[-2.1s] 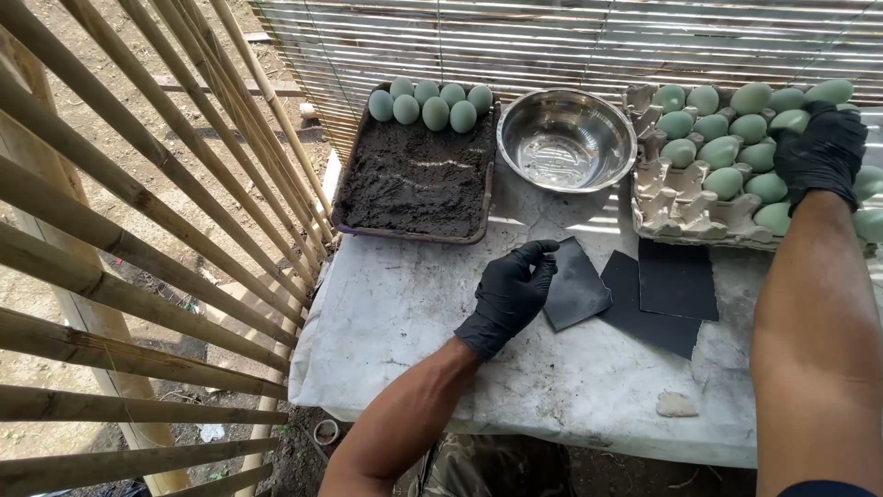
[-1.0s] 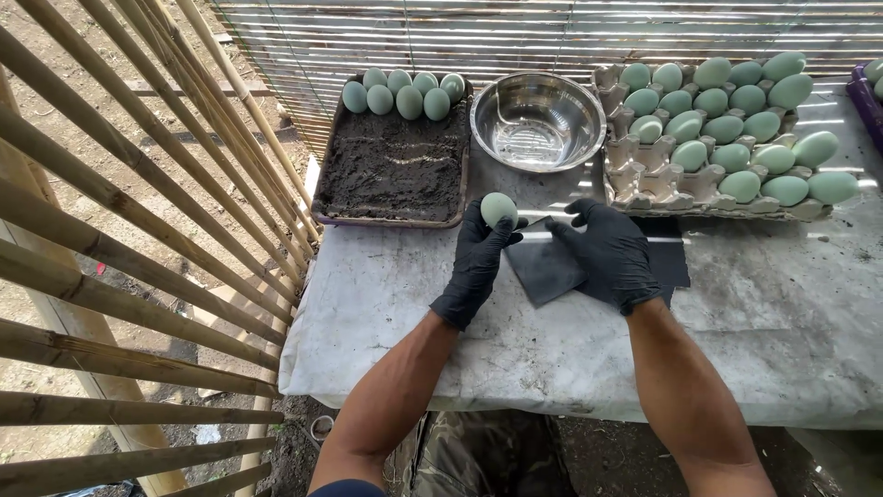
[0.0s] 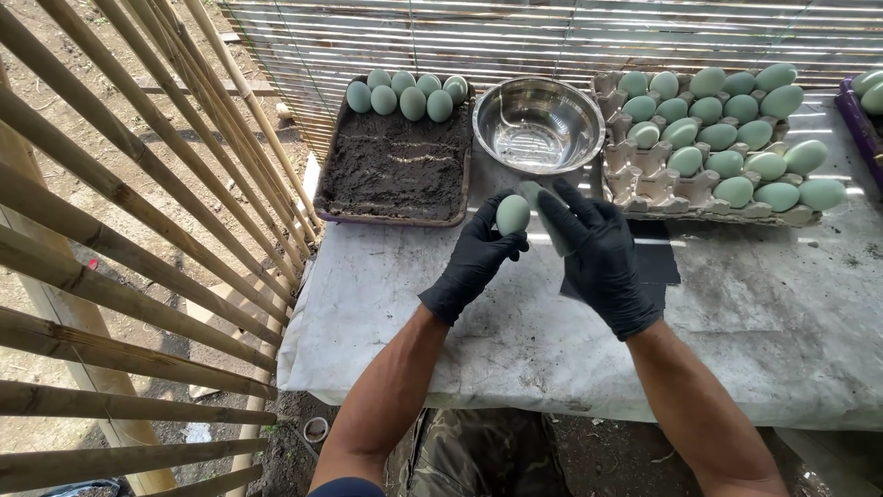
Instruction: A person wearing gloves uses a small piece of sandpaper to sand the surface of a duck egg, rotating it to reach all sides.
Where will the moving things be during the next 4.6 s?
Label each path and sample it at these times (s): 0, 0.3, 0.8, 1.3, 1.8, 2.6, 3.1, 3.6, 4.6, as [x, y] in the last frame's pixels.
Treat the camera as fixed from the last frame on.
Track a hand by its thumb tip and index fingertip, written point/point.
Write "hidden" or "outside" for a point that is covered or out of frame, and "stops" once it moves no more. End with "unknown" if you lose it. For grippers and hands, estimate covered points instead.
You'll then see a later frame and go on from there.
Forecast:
pale green duck egg: [513, 215] [514, 228] [521, 223] [524, 220] [526, 221] [530, 224] [522, 226] [519, 226] [514, 227]
small green-backed sandpaper piece: [548, 217] [542, 222] [545, 219] [557, 211] [559, 217] [567, 215] [560, 215] [544, 222] [547, 220]
left hand: [526, 231]/[513, 195] [536, 247]/[522, 203] [534, 245]/[520, 200] [529, 239]/[519, 196] [527, 235]/[525, 198] [525, 238]/[527, 198] [529, 239]/[521, 198] [533, 244]/[521, 201] [527, 246]/[517, 203]
right hand: [558, 227]/[541, 197] [549, 238]/[522, 217] [556, 228]/[532, 201] [572, 223]/[552, 194] [556, 224]/[545, 200] [575, 224]/[567, 191] [549, 228]/[542, 205] [529, 242]/[520, 222] [540, 234]/[532, 206]

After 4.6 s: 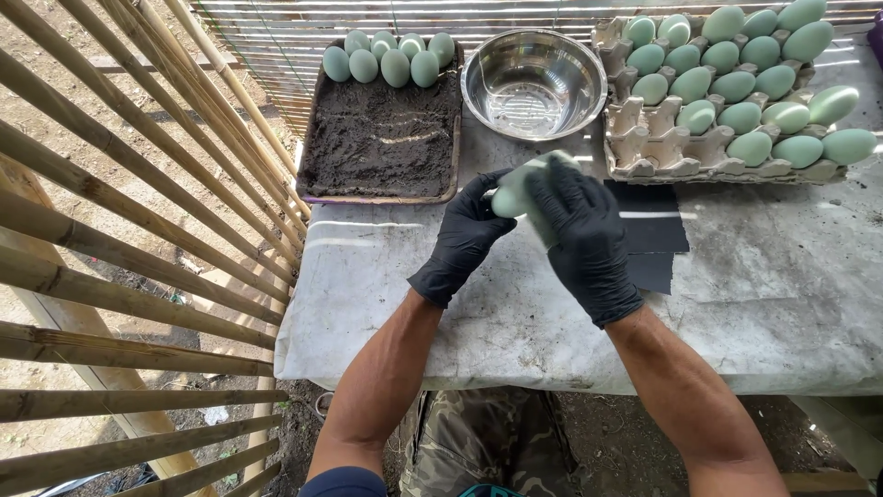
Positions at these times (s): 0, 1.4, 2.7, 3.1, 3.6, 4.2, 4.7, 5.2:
small green-backed sandpaper piece: [541, 195] [559, 191] [542, 190] [553, 188] [557, 186] [539, 199] [549, 188] [539, 194]
left hand: [523, 221]/[510, 174] [514, 203]/[510, 163] [503, 198]/[508, 173] [504, 197]/[509, 173] [515, 201]/[518, 170] [516, 204]/[515, 170] [512, 198]/[514, 168] [523, 206]/[514, 162]
right hand: [536, 208]/[525, 178] [569, 206]/[557, 165] [533, 205]/[515, 185] [533, 199]/[522, 179] [569, 195]/[558, 159] [541, 207]/[531, 174] [557, 206]/[549, 161] [549, 208]/[529, 172]

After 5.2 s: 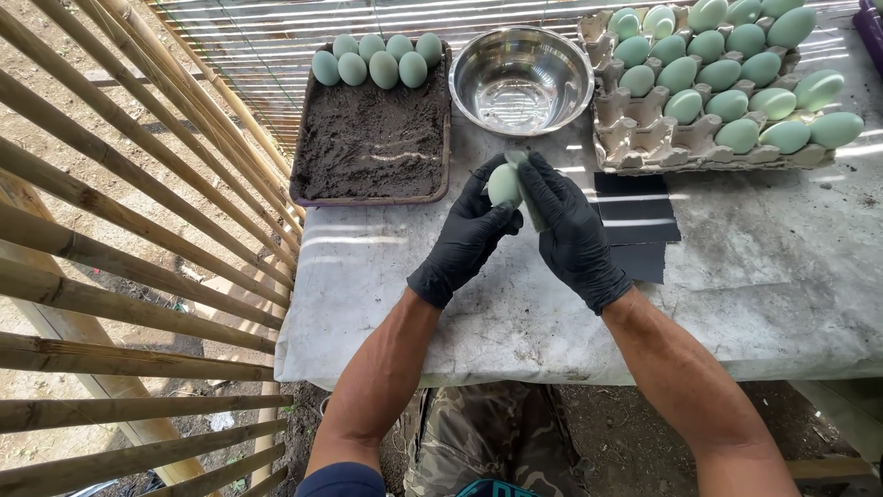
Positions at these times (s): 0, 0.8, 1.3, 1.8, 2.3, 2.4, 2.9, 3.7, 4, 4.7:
pale green duck egg: [505, 186] [505, 185] [502, 186] [498, 187] [506, 186] [496, 193] [496, 182] [496, 162] [497, 165] [484, 173]
small green-backed sandpaper piece: [527, 188] [531, 183] [515, 196] [534, 182] [543, 174] [524, 186] [514, 190] [518, 191] [509, 197] [525, 188]
left hand: [513, 200]/[502, 157] [508, 195]/[502, 162] [505, 195]/[500, 164] [514, 204]/[497, 164] [517, 205]/[499, 163] [520, 203]/[503, 165] [502, 190]/[496, 155] [496, 188]/[491, 151] [494, 181]/[493, 153] [479, 175]/[481, 149]
right hand: [538, 201]/[516, 166] [553, 197]/[523, 162] [530, 208]/[494, 184] [535, 196]/[507, 169] [554, 191]/[526, 157] [533, 202]/[501, 179] [533, 209]/[491, 184] [536, 215]/[501, 183] [525, 216]/[489, 189] [519, 203]/[503, 176]

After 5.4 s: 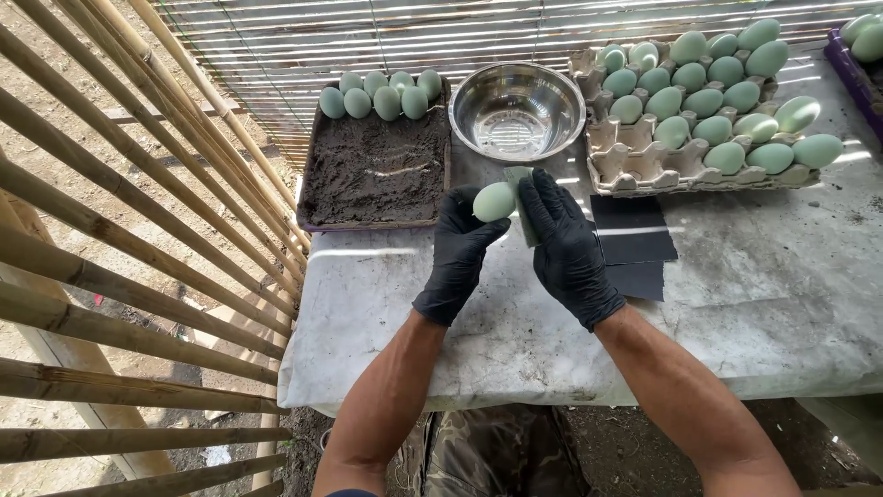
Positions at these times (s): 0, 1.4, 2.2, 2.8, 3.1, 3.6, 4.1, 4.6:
left hand: [510, 222]/[477, 193] [519, 225]/[496, 184] [507, 218]/[486, 179] [512, 220]/[493, 177] [510, 219]/[492, 180] [506, 219]/[488, 177] stops
right hand: [544, 226]/[517, 185] [547, 219]/[518, 190] [554, 214]/[530, 180] [548, 225]/[521, 191] [546, 221]/[522, 185] [555, 215]/[537, 178] [556, 219]/[531, 181] [547, 225]/[512, 193]

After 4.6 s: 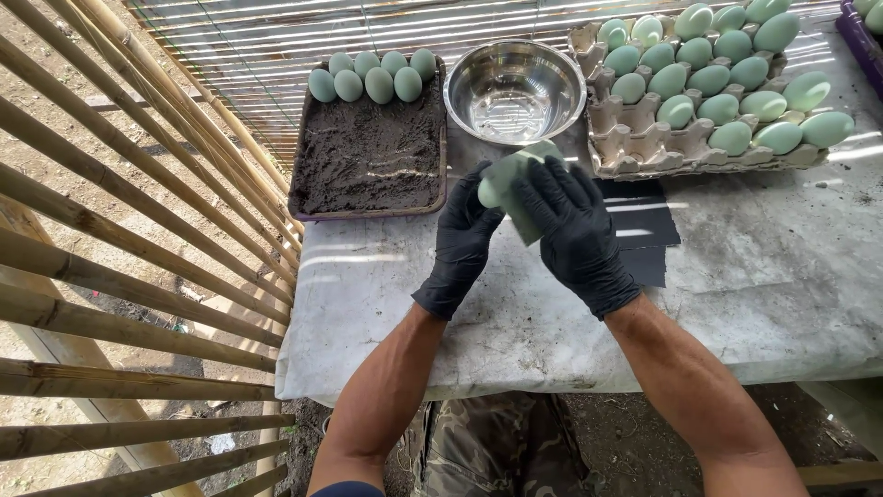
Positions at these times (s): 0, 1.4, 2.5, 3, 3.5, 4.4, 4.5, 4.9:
left hand: [507, 205]/[482, 161] [485, 187]/[472, 157] [498, 195]/[489, 167] [487, 189]/[480, 160] [497, 194]/[484, 163] [511, 210]/[497, 172] [511, 207]/[501, 169] [507, 203]/[488, 166]
right hand: [546, 211]/[510, 179] [540, 212]/[501, 183] [522, 221]/[498, 191] [516, 229]/[487, 195] [528, 208]/[512, 170] [524, 218]/[501, 181] stops

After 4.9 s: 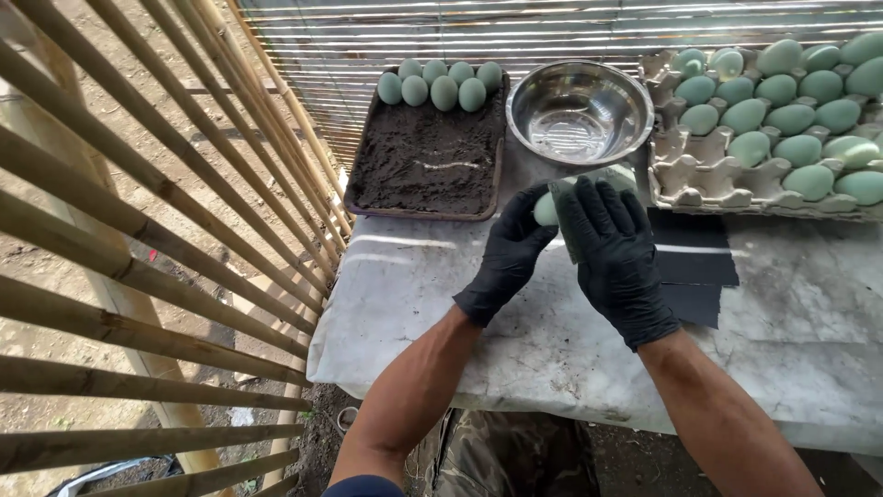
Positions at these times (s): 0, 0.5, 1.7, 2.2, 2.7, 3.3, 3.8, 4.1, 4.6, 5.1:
small green-backed sandpaper piece: [586, 208] [583, 213] [597, 202] [574, 214] [603, 202] [575, 212] [595, 203] [583, 209] [597, 205] [578, 211]
right hand: [574, 234]/[558, 194] [575, 240]/[553, 200] [589, 224]/[578, 185] [569, 248]/[546, 210] [594, 224]/[579, 186] [569, 237]/[546, 201] [579, 224]/[572, 189] [577, 231]/[561, 196] [587, 224]/[573, 188] [567, 239]/[549, 200]

